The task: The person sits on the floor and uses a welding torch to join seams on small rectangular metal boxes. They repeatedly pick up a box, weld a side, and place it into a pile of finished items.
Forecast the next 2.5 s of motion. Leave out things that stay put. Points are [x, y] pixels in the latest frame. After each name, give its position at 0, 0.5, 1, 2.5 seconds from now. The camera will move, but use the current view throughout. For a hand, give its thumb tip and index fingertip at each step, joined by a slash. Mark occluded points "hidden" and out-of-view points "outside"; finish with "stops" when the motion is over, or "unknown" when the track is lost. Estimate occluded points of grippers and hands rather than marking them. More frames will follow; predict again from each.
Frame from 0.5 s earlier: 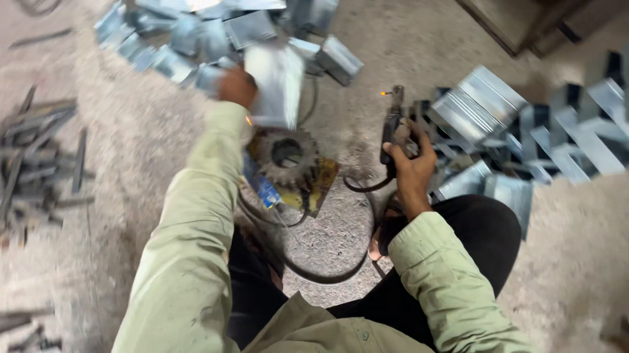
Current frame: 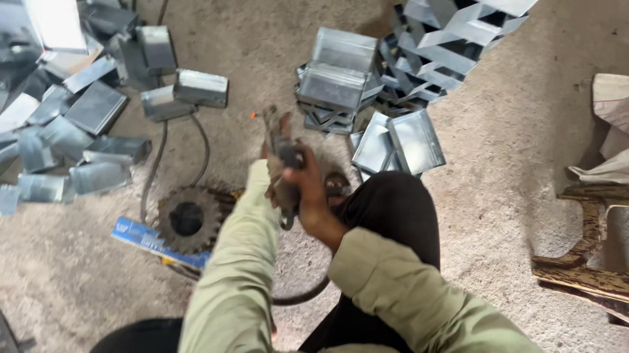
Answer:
welding torch (electrode holder): [283, 162] [299, 159] [260, 192] hidden
rectangular metal box: [331, 88] [320, 106] [200, 240] [87, 309]
left hand: [298, 135]/[290, 115] [315, 127]/[318, 115] [213, 231]/[194, 208] [118, 270]/[109, 269]
right hand: [290, 170]/[288, 146] [307, 175]/[304, 143] [259, 217]/[265, 179] [225, 233]/[218, 197]

